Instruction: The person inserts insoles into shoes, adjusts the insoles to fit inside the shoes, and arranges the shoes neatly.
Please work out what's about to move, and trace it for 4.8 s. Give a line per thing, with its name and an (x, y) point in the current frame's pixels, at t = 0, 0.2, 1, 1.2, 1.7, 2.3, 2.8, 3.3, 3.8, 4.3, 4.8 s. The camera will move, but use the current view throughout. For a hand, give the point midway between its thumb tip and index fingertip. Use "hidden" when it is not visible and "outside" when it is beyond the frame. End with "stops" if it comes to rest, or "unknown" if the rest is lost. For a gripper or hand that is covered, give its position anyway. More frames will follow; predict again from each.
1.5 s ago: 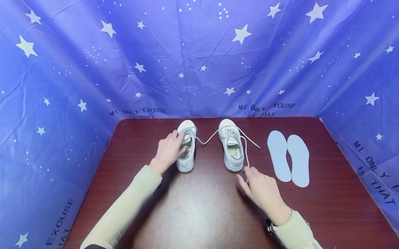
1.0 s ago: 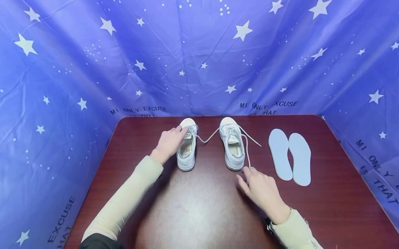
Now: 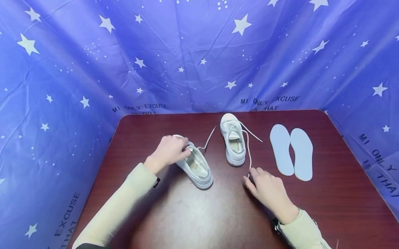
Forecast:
white sneaker: (194, 165) (200, 169) (219, 192) (218, 193) (219, 192) (219, 191) (221, 191) stops
left hand: (189, 150) (193, 158) (214, 186) (218, 186) (225, 192) (227, 191) (222, 189) (213, 184) (202, 181) (208, 184) (213, 180)
right hand: (255, 179) (257, 180) (259, 179) (260, 179) (260, 179) (257, 184) (254, 197) (256, 197) stops

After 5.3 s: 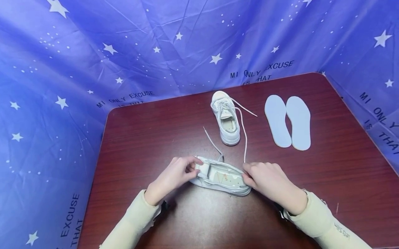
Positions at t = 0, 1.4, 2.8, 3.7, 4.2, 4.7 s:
left hand: (205, 169) (206, 170) (196, 164) (184, 154) stops
right hand: (254, 177) (254, 172) (283, 119) stops

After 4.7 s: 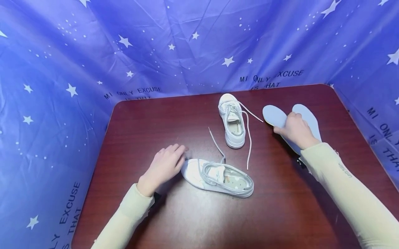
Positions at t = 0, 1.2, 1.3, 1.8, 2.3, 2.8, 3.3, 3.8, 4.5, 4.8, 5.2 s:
light blue insole: (282, 129) (277, 152) (276, 154) (274, 157) (272, 160) (273, 161) (272, 167) (273, 172) (264, 174) (260, 173) (247, 174)
left hand: (189, 154) (209, 170) (211, 173) (226, 179) (226, 178) (218, 178) (213, 174) (216, 171) (220, 173) stops
right hand: (288, 125) (276, 152) (274, 153) (272, 157) (269, 159) (269, 160) (267, 165) (266, 172) (260, 177) (257, 178) (246, 179)

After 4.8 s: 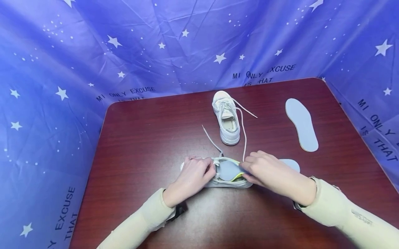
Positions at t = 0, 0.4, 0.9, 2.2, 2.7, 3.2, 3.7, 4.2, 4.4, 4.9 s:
light blue insole: (253, 169) (241, 170) (242, 173) (234, 170) (234, 171) (235, 172) (234, 172) (230, 171) (226, 172) (224, 172)
right hand: (251, 174) (241, 175) (258, 179) (249, 174) (249, 176) (256, 176) (255, 176) (248, 176) (243, 176) (239, 175)

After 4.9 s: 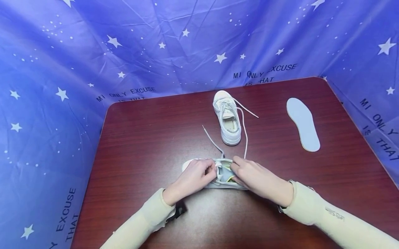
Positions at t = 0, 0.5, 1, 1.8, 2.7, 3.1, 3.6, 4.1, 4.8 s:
right hand: (240, 175) (241, 174) (243, 175) (257, 183) (254, 191) (252, 186) (246, 189) (231, 188) (247, 177)

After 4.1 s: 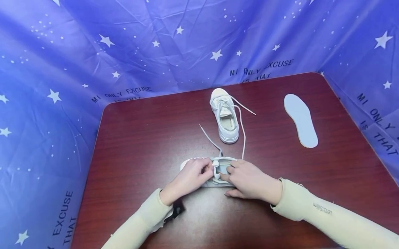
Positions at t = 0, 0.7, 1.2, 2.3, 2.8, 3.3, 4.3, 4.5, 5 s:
light blue insole: (223, 171) (229, 174) (229, 174) (229, 174) (229, 174) (229, 174) (230, 173) (231, 173) (233, 171)
left hand: (216, 172) (217, 173) (220, 174) (217, 171) (224, 170) (215, 160) (203, 172) (201, 168) (196, 156)
right hand: (229, 187) (245, 176) (262, 163) (263, 163) (260, 165) (260, 165) (254, 166) stops

